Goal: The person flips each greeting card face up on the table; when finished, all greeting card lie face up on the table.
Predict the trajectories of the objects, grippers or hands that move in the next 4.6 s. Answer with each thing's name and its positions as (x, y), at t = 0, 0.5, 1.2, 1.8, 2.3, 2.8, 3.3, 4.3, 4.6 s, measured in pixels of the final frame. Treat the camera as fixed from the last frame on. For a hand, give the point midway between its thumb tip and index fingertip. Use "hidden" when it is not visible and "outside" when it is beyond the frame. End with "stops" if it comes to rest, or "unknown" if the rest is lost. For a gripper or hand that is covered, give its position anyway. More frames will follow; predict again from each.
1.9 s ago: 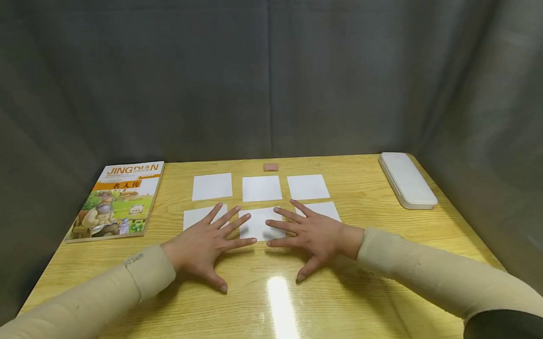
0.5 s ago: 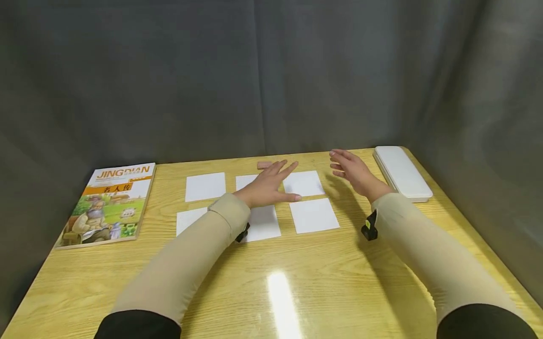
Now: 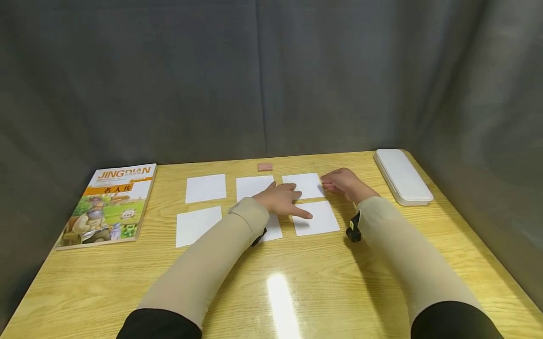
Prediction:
greeting card with pink flowers: (304, 186) (302, 186) (303, 183) (300, 172) (301, 170) (299, 176) (296, 208) (294, 167) (302, 174)
left hand: (306, 200) (304, 202) (301, 193) (286, 174) (281, 169) (278, 170) (291, 182) (276, 173) (284, 179)
right hand: (320, 177) (313, 177) (317, 176) (317, 169) (320, 169) (316, 174) (300, 186) (311, 171) (318, 172)

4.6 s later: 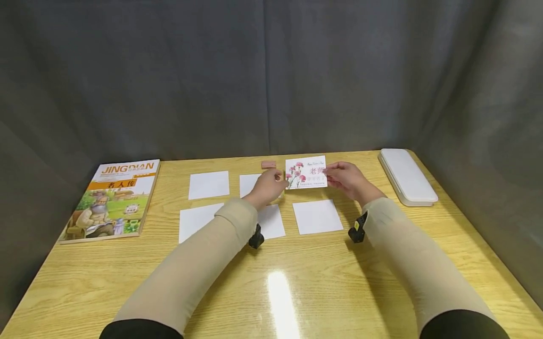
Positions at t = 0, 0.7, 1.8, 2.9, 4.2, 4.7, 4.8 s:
greeting card with pink flowers: (306, 172) (307, 186) (299, 191) stops
greeting card with red 老师您辛苦了 lettering: (256, 186) (256, 186) (256, 186) (258, 186) (259, 170) (259, 175) (260, 180)
left hand: (287, 177) (298, 204) (268, 199) (259, 203) (240, 169) stops
right hand: (321, 171) (324, 182) (283, 175) (276, 177) (281, 167) (280, 171) (279, 173)

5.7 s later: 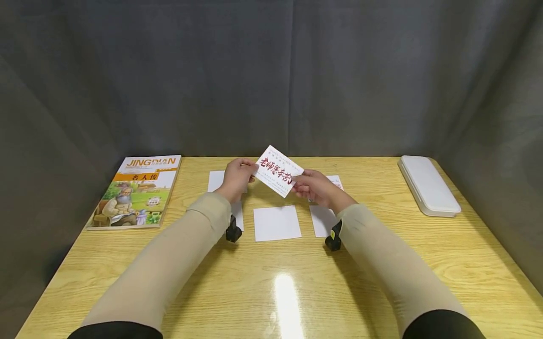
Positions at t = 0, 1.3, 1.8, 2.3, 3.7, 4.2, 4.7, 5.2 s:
greeting card with red 老师您辛苦了 lettering: (277, 171) (277, 184) (274, 186) (274, 188) stops
greeting card with red 老师您辛苦了 lettering: (223, 182) (223, 182) (223, 182) (223, 182) (226, 182) (230, 181) (231, 171) (232, 168)
left hand: (260, 166) (284, 202) (283, 203) (275, 198) (231, 200) (232, 195) (223, 173) (220, 165)
right hand: (293, 178) (295, 181) (294, 184) (287, 177) (243, 178) (247, 178) (252, 171) (255, 171)

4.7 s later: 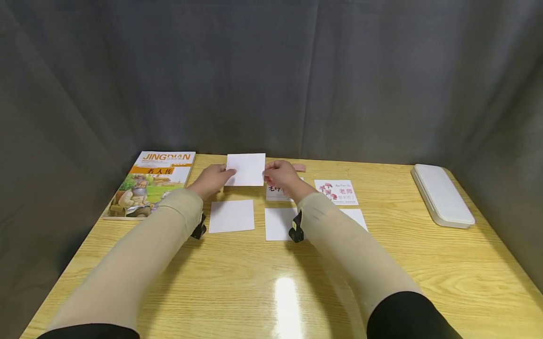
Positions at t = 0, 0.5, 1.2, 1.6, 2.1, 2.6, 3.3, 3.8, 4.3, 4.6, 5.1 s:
greeting card with red 老师您辛苦了 lettering: (245, 169) (246, 167) (252, 196) (258, 187) (247, 167) (242, 182) (234, 183) stops
left hand: (236, 172) (233, 164) (242, 171) (243, 172) (229, 171) (243, 185) (239, 186) (243, 190) (238, 226) stops
right hand: (265, 171) (268, 171) (267, 178) (265, 173) (267, 175) (261, 180) (255, 179) (261, 189) (258, 204) (255, 206) (251, 209)

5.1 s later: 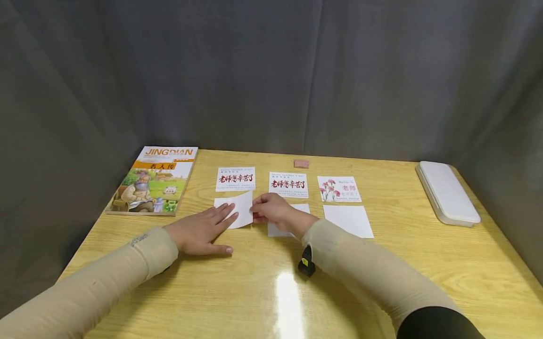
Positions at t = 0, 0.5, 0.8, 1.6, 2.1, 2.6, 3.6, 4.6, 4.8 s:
greeting card with red 桃李满天下 lettering: (233, 211) (236, 191) (240, 192) (240, 195) (241, 223) (238, 184) (232, 211) stops
left hand: (238, 225) (222, 187) (224, 190) (223, 186) (241, 194) (219, 187) (240, 227) (245, 226) (254, 221)
right hand: (253, 206) (260, 195) (264, 193) (265, 192) (255, 196) (262, 190) (253, 205) (302, 198) (316, 203)

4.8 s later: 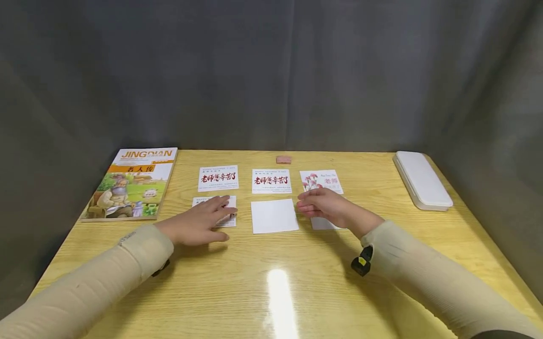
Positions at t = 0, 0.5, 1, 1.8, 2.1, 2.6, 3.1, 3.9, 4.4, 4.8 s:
greeting card with red 师恩难忘 lettering: (274, 216) (274, 216) (275, 216) (275, 197) (274, 192) (276, 186) (275, 190) (278, 203) (271, 200) (273, 212)
left hand: (239, 219) (275, 228) (275, 231) (255, 188) (256, 185) (256, 180) (252, 182) (258, 190) (250, 193) (277, 226)
right hand: (299, 197) (299, 201) (292, 202) (295, 191) (295, 189) (298, 188) (295, 189) (286, 196) (293, 196) (290, 206)

